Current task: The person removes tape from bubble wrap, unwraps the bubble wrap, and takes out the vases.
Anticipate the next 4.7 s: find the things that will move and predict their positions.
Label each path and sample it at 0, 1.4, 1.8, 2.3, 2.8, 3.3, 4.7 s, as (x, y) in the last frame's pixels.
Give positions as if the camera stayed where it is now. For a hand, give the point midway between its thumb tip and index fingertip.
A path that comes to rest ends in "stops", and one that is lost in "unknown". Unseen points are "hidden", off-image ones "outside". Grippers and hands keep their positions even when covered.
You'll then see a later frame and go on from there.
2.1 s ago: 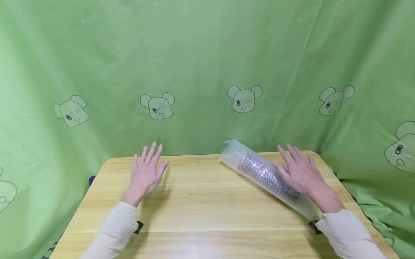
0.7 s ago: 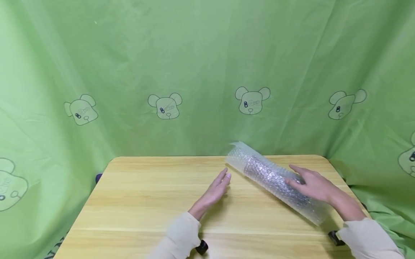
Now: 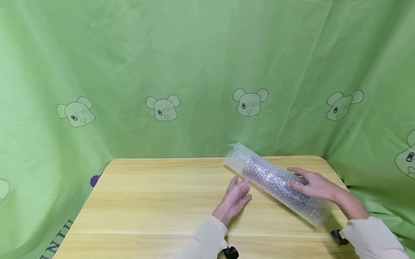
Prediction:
clear bubble wrap sheet: (275, 183) (273, 189) (266, 193) (247, 196) (233, 196) (223, 194) (224, 194)
ribbed tinted glass vase: (275, 181) (273, 189) (266, 193) (247, 197) (231, 197) (222, 195) (223, 194)
left hand: (252, 177) (260, 177) (256, 179) (241, 178) (229, 175) (221, 174) (225, 180)
right hand: (296, 175) (293, 184) (284, 189) (263, 191) (249, 191) (239, 189) (246, 177)

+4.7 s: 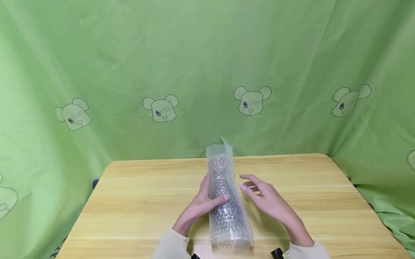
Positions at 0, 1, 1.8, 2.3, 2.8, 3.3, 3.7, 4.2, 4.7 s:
clear bubble wrap sheet: (226, 196) (226, 198) (227, 197) (227, 196) (226, 196) (227, 197) (231, 197) (236, 195) (239, 196)
right hand: (248, 180) (229, 177) (231, 180) (230, 178) (232, 176) (240, 175) (252, 176) (265, 182) (274, 188)

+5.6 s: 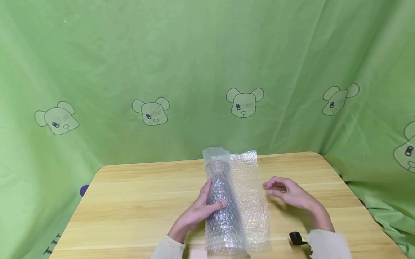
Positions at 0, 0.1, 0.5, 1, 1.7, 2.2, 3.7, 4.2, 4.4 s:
ribbed tinted glass vase: hidden hidden hidden (221, 201) (223, 201) (223, 201) (212, 201) stops
right hand: (276, 189) (279, 189) (283, 183) (261, 183) (255, 203) (255, 207) unknown

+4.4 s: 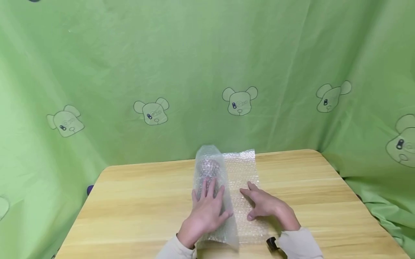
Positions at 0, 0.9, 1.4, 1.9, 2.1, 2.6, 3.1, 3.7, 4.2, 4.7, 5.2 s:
clear bubble wrap sheet: (228, 196) (221, 196) (221, 196) (220, 197) (219, 197) (213, 198) (205, 199) (200, 199) stops
ribbed tinted glass vase: (211, 196) (198, 196) (196, 196) (194, 196) stops
left hand: (237, 197) (207, 194) (212, 194) (211, 198) (209, 197) (187, 187) (162, 194) (149, 203) (169, 198) (183, 186) (189, 188)

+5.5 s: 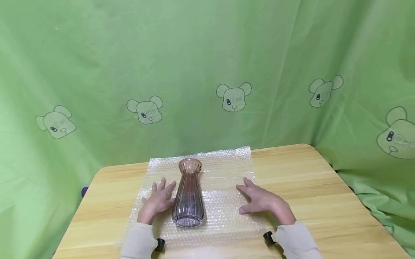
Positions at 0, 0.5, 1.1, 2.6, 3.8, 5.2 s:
clear bubble wrap sheet: (195, 196) (195, 196) (195, 196) (195, 196) (201, 199) (210, 211)
ribbed tinted glass vase: (189, 194) (189, 194) (189, 194) (187, 192) (191, 166) (202, 142)
left hand: (186, 190) (186, 189) (185, 186) (199, 176) (199, 149) (212, 133)
right hand: (248, 198) (240, 190) (238, 190) (237, 191) (242, 195) (249, 211)

